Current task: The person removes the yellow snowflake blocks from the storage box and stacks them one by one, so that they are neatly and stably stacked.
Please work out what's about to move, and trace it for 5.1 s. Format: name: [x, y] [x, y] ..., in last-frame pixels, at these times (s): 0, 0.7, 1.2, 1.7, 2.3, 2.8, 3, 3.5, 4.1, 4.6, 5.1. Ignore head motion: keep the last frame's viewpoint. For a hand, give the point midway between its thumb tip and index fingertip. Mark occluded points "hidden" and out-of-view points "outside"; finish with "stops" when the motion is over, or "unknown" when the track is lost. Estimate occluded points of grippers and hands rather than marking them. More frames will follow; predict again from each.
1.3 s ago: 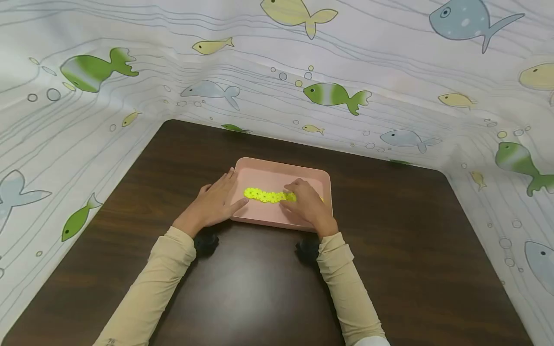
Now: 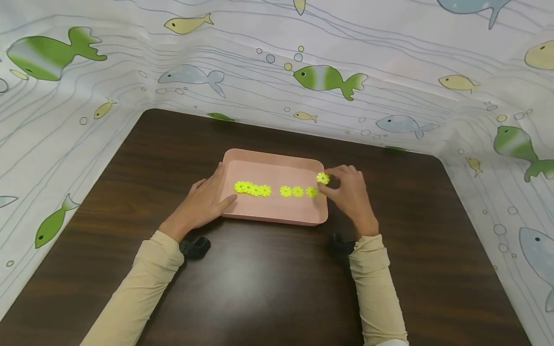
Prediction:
yellow snowflake block: [323, 179] [350, 195] [350, 196] [350, 196] [350, 196] [350, 196] [350, 196] [350, 196] hidden hidden hidden
yellow snowflake block: [312, 192] [312, 192] [312, 192] [310, 191] [297, 191] [296, 192] [297, 191] [292, 191] [329, 178] [352, 194] [350, 194]
right hand: [318, 180] [348, 196] [348, 188] [301, 190] [293, 194] [292, 193] [292, 192] [287, 192] [324, 180] [351, 195] [349, 195]

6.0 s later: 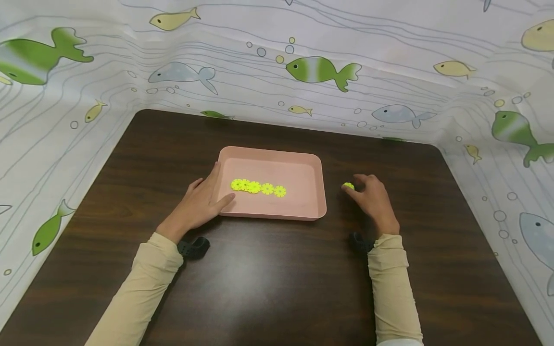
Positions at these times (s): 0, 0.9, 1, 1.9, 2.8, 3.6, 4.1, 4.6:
yellow snowflake block: [267, 189] [268, 189] [267, 188] [276, 181] [349, 185] stops
right hand: [347, 181] [260, 191] [261, 191] [272, 183] [349, 187] [346, 187] [346, 180] [285, 176]

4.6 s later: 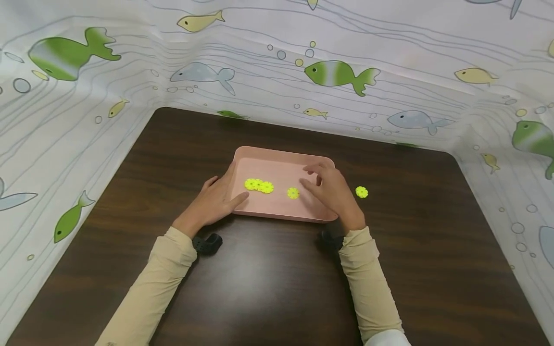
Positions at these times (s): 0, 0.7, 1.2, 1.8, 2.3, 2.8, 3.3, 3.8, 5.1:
yellow snowflake block: [293, 193] [293, 192] [293, 193] [351, 178] [362, 189] stops
right hand: [299, 178] [287, 195] [287, 196] [347, 180] [361, 191] [360, 192] [361, 192] [359, 180] [260, 190]

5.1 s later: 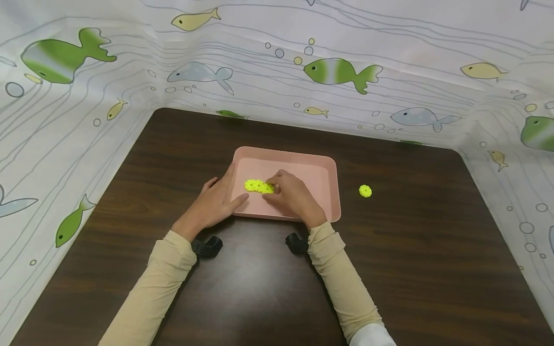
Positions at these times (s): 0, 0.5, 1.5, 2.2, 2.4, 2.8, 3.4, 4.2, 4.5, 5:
yellow snowflake block: [267, 188] [270, 187] [270, 188] [314, 177] [355, 175] [372, 187] [366, 188] stops
right hand: [260, 192] [261, 190] [265, 191] [311, 181] [352, 177] [371, 189] [365, 190] [345, 172] [290, 176] [260, 191]

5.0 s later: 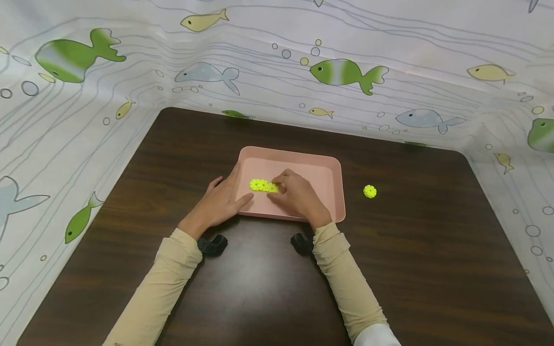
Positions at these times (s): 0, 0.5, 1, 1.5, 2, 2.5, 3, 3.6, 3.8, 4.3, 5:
yellow snowflake block: [272, 188] [274, 191] [315, 180] [382, 186] [374, 189] stops
right hand: [265, 191] [268, 192] [309, 182] [378, 187] [371, 190] [370, 190] [368, 191] [366, 177] [338, 167] [259, 185] [259, 187]

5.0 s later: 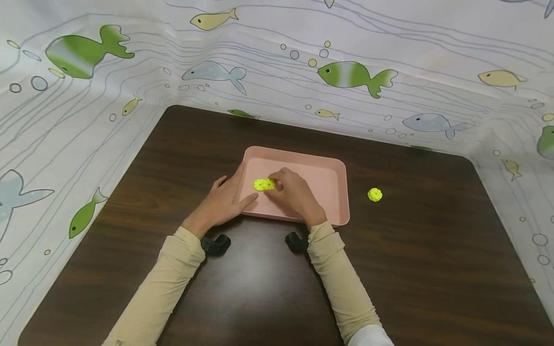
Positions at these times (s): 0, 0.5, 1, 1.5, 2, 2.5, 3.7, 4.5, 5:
yellow snowflake block: [268, 185] [323, 176] [385, 189] [377, 192] [376, 192] hidden [373, 196] stops
yellow snowflake block: [260, 185] [260, 185] [260, 185] [260, 185] [260, 185] [260, 185] [262, 183] [364, 176] [380, 190]
right hand: [262, 187] [317, 178] [382, 189] [375, 191] [374, 193] [358, 176] [255, 186] [359, 177] [379, 191]

